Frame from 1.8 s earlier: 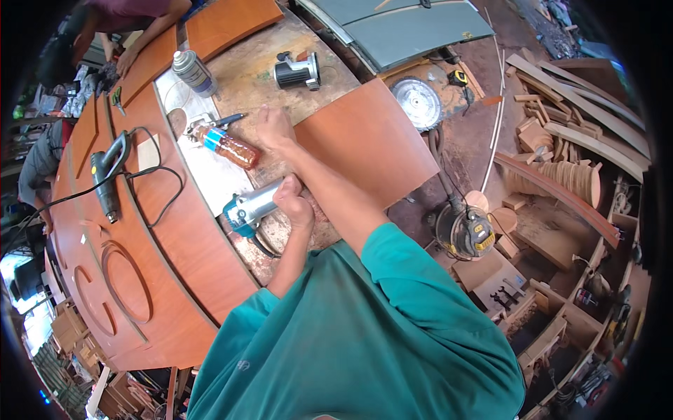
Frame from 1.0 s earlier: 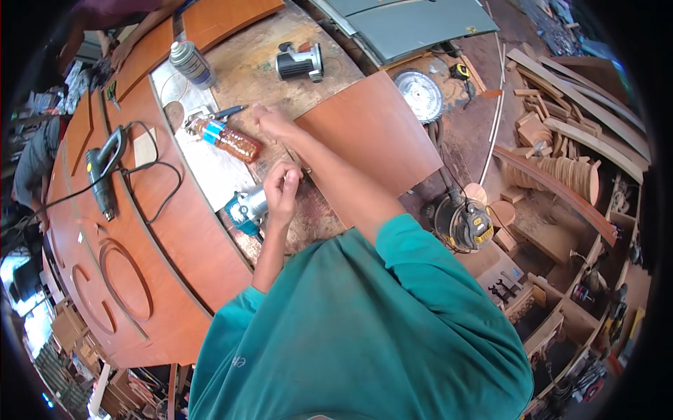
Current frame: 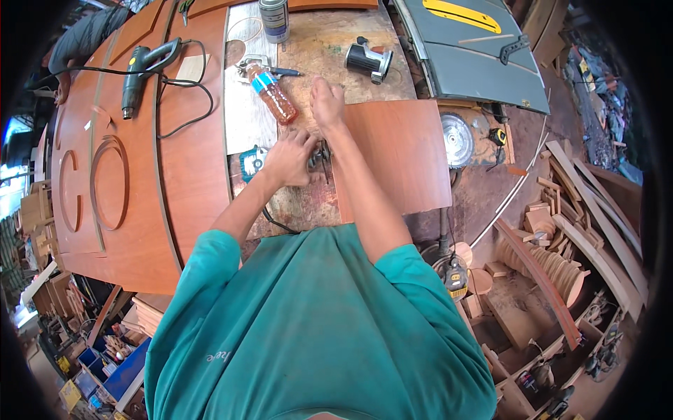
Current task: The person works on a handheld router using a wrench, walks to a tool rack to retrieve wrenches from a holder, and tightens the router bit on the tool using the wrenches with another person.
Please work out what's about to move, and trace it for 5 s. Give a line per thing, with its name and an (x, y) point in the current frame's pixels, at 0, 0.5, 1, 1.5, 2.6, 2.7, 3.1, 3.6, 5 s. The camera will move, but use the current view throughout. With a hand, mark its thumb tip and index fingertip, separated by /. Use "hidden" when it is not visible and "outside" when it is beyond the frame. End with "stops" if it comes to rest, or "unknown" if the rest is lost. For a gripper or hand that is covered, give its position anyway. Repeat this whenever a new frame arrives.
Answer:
small black wrench: (326, 168) (326, 168) (326, 168) (319, 181) (319, 174) (320, 177) (323, 180) (330, 188) (330, 188)
large black open-end wrench: hidden hidden (328, 149) (326, 158) (326, 166) (327, 170) (330, 168) (335, 175) (335, 180)
left hand: (320, 170)/(311, 140) (324, 173)/(311, 141) (330, 183)/(325, 186) (328, 201)/(330, 207) (324, 175)/(306, 138) (323, 175)/(307, 131) (317, 178)/(301, 136) (310, 175)/(301, 148) (307, 174)/(298, 149)
right hand: (316, 74)/(316, 95) (322, 101)/(324, 130) (344, 105)/(340, 132) (351, 170)/(337, 179) (338, 184)/(333, 178) (338, 179)/(332, 176) (339, 179)/(338, 167) (336, 191)/(344, 191) (336, 199)/(342, 203)

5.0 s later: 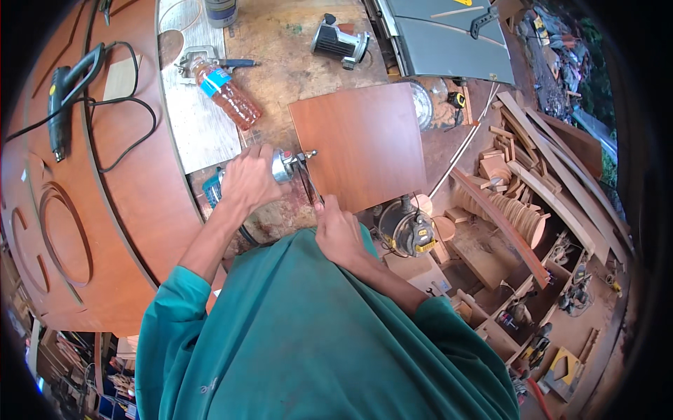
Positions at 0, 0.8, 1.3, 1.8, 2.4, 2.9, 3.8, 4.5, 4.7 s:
small black wrench: (305, 186) (294, 181) (287, 175) (269, 182) (291, 189) (273, 140) (285, 138) (284, 111) (288, 127)
large black open-end wrench: (313, 184) (332, 189) (346, 181) (352, 173) (346, 170) (337, 169) (317, 166) (307, 157) (303, 155)
left hand: (281, 181)/(266, 154) (305, 188)/(289, 198) (297, 180)/(287, 186) (273, 189)/(256, 192) (289, 205)/(280, 191) (258, 125)/(251, 134) (285, 112)/(273, 120) (290, 107)/(289, 115) (285, 107)/(287, 118)
right hand: (319, 205)/(325, 206) (348, 217)/(348, 213) (361, 209)/(358, 194) (365, 198)/(362, 180) (360, 192)/(353, 176) unknown

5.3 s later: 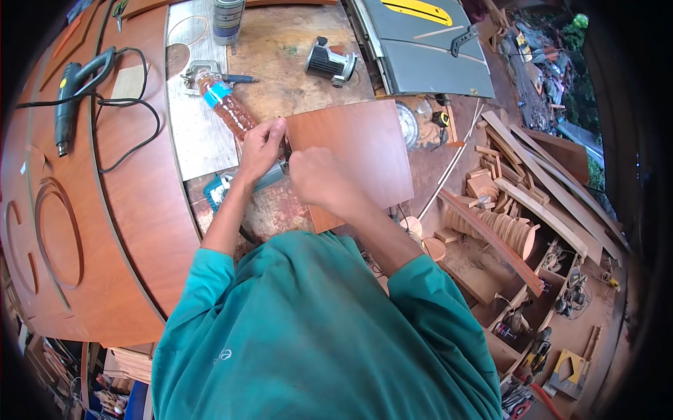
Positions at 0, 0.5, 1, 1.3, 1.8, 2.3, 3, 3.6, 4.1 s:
large black open-end wrench: (299, 171) (301, 177) (307, 185) (303, 188) (306, 186) (300, 172) (292, 166) (295, 154) hidden
left hand: (284, 122)/(284, 137) (309, 120)/(302, 144) (320, 152)/(292, 153) (320, 137)/(291, 147) (307, 136)/(277, 146) (293, 127)/(272, 140) (271, 93)/(274, 120) (276, 91)/(286, 98) (279, 94)/(280, 102)
right hand: (300, 173)/(304, 177) (304, 187)/(311, 201) (309, 197)/(318, 206) (307, 204)/(316, 206) (318, 206)/(322, 207) (308, 203)/(314, 197) (301, 172)/(303, 176) (300, 167)/(302, 174) (293, 157)/(288, 172)

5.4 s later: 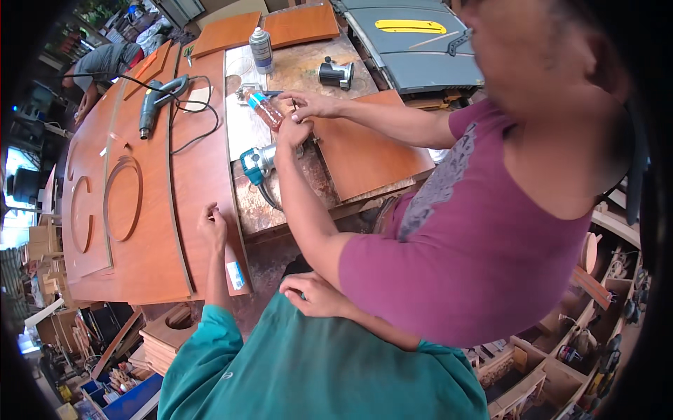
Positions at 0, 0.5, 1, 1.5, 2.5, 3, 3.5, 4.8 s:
left hand: (214, 207)/(215, 201) (227, 217)/(227, 212) (231, 222)/(233, 216) stops
right hand: (288, 289)/(286, 288) (300, 277)/(299, 273) (237, 312)/(239, 309) (236, 303)/(242, 304) (241, 305)/(243, 306) (255, 298)/(260, 300) (263, 297)/(267, 297) (266, 291)/(271, 291)

